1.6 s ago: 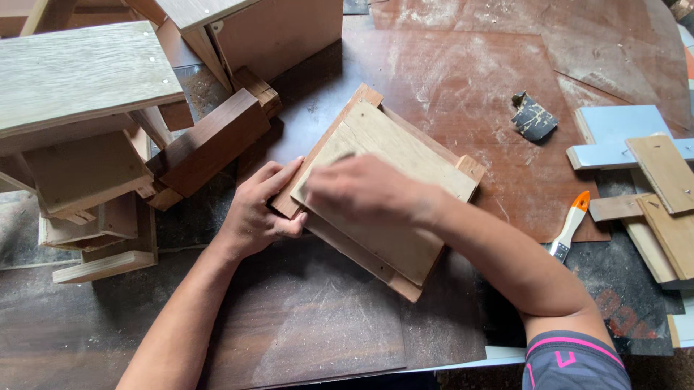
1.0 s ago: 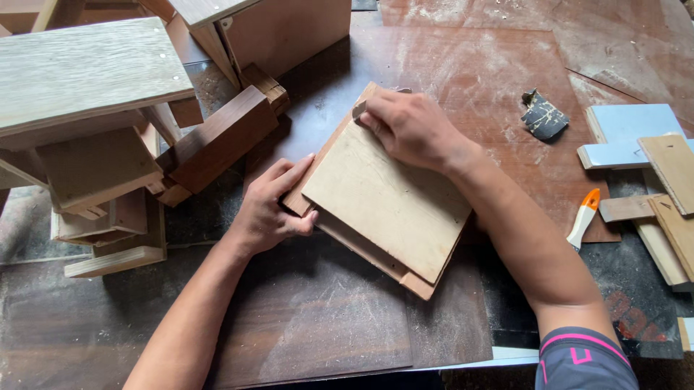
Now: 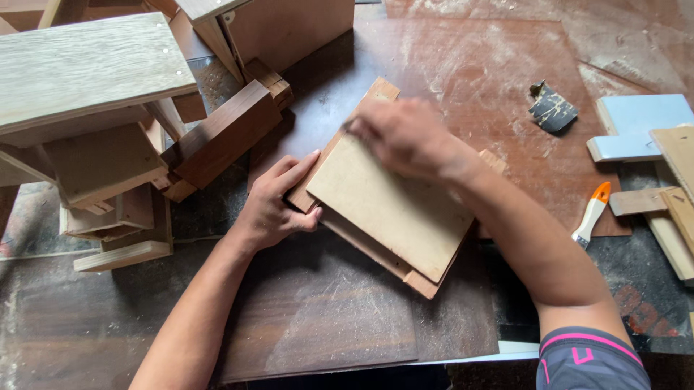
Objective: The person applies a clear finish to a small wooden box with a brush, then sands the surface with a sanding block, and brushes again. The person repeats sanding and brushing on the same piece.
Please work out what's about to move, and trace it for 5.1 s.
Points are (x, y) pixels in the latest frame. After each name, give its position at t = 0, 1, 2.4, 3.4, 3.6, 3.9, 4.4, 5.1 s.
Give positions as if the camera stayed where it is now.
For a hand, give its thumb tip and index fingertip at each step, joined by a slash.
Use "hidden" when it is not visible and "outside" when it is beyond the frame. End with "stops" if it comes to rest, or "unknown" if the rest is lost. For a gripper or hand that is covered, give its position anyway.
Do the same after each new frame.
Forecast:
folded gray sandpaper piece: (351, 125) (382, 90) (375, 115) (351, 145) (376, 102) (372, 126) (372, 128) (382, 121)
right hand: (356, 126)/(371, 138) (378, 117)/(369, 97) (381, 135)/(364, 123) (354, 135)/(350, 138) (374, 116)/(387, 130) (367, 135)/(371, 146) (362, 130)/(369, 133) (376, 138)/(403, 158)

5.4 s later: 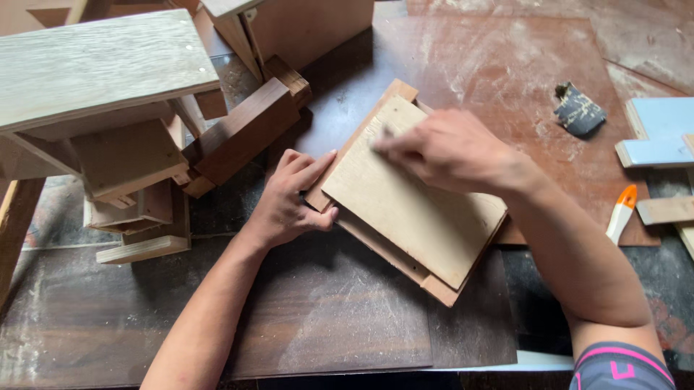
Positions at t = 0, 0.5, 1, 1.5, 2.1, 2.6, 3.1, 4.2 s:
small wooden box with plywood panel: (415, 193) (411, 164) (411, 156) (421, 169) (424, 169) (419, 165) (421, 165) (404, 177)
folded gray sandpaper piece: (383, 142) (409, 116) (395, 155) (426, 153) (441, 191) (473, 160) (417, 207) (401, 176)
left hand: (341, 220)/(334, 153) (347, 217)/(328, 143) (357, 248)/(344, 151) (363, 264)/(364, 187) (364, 256)/(366, 192) (340, 188)/(337, 186) (343, 189)/(342, 189) (338, 198)/(345, 180)
right hand: (388, 144)/(383, 147) (390, 147)/(401, 111) (428, 184)/(395, 159) (447, 195)/(420, 167) (473, 238)/(440, 205) (501, 215)/(454, 178) (459, 250)/(435, 216) (421, 220)/(393, 183)

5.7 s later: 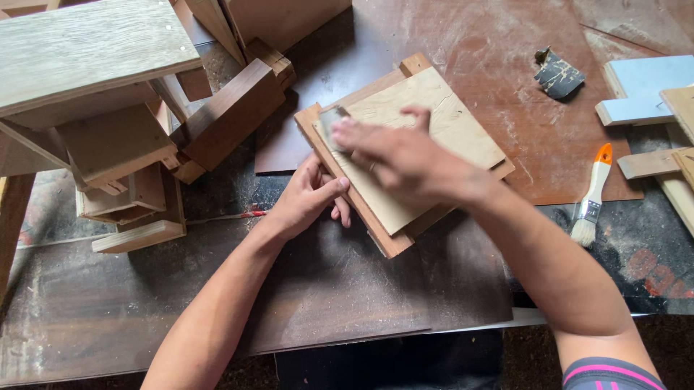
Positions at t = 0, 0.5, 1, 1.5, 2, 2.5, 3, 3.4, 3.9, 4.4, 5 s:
small wooden box with plywood panel: (407, 154) (406, 151) (407, 151) (402, 151) (403, 151) (402, 152) (398, 154) (400, 151) (399, 135) stops
folded gray sandpaper piece: (334, 126) (360, 82) (337, 115) (414, 75) (428, 65) (451, 60) (447, 69) (440, 91) (444, 105) (423, 108) (391, 140)
right hand: (364, 135)/(327, 122) (383, 122)/(352, 96) (373, 142)/(328, 131) (408, 108)/(386, 106) (421, 108)/(392, 94) (445, 103)/(424, 95) (454, 103)/(441, 112) (448, 147)/(435, 132) (438, 155)/(431, 138) (416, 146)/(390, 116) (389, 171)/(353, 140)

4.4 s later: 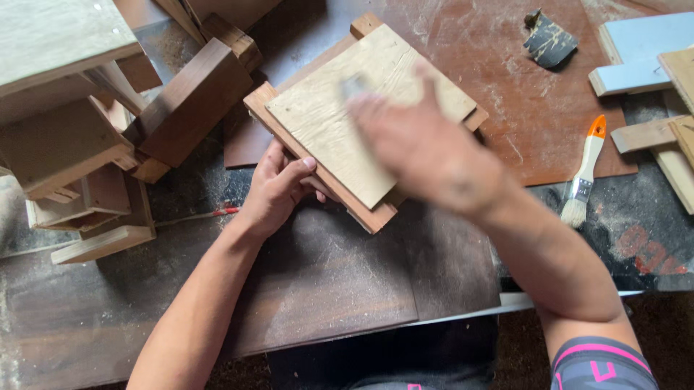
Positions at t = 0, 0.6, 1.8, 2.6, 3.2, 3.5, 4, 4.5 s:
small wooden box with plywood panel: (370, 119) (368, 124) (369, 127) (356, 130) (355, 131) (354, 127) (363, 134) (366, 135)
folded gray sandpaper piece: (355, 91) (311, 131) (329, 150) (374, 102) (391, 97) (465, 94) stops
paintbrush with orange-tipped white handle: (584, 171) (584, 171) (584, 171) (584, 171) (584, 171) (584, 171) (477, 140) (340, 54)
left hand: (310, 161)/(313, 138) (310, 167)/(309, 142) (305, 164)/(307, 134) (293, 155)/(300, 138) (292, 155)/(297, 138) (286, 154)/(297, 131) (294, 159)/(306, 134) (295, 157)/(304, 130)
right hand: (387, 132)/(358, 101) (357, 161)/(317, 129) (383, 166)/(336, 142) (394, 122)/(368, 119) (419, 106)/(396, 87) (569, 109)/(610, 117) (477, 121)/(476, 130) (356, 50)/(354, 67)

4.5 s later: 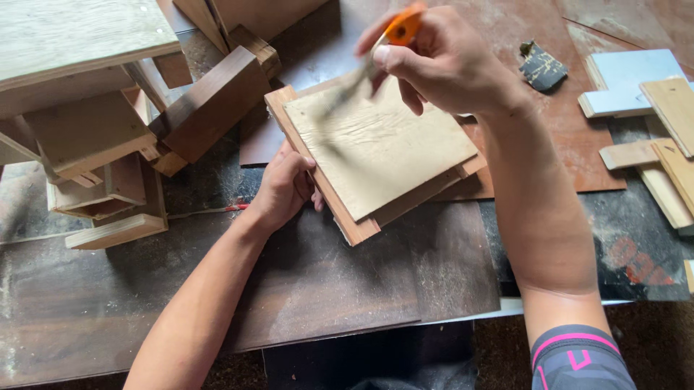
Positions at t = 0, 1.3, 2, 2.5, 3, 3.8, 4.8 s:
paintbrush with orange-tipped white handle: (365, 68) (372, 68) (382, 78) (402, 107) (407, 82) (414, 95) (429, 89)
right hand: (376, 65)/(372, 80) (376, 52)/(365, 83) (382, 64)/(378, 104) (387, 69)/(383, 107) (404, 49)/(390, 80) (408, 56)/(407, 104) (414, 43)/(411, 88)

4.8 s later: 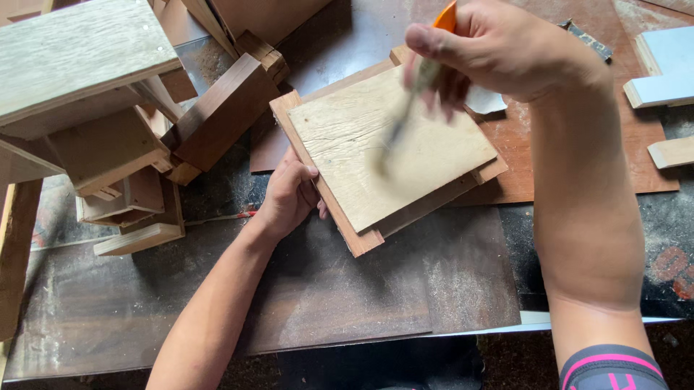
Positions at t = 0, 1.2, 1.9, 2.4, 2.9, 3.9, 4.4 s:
paintbrush with orange-tipped white handle: (413, 92) (434, 74) (444, 59) (442, 61) (470, 88) (461, 62) (450, 84)
right hand: (402, 38)/(405, 87) (430, 11)/(428, 54) (439, 10)/(440, 49) (456, 1)/(450, 54) (466, 5)/(463, 53) (468, 11)/(469, 61) (442, 36)/(442, 73)

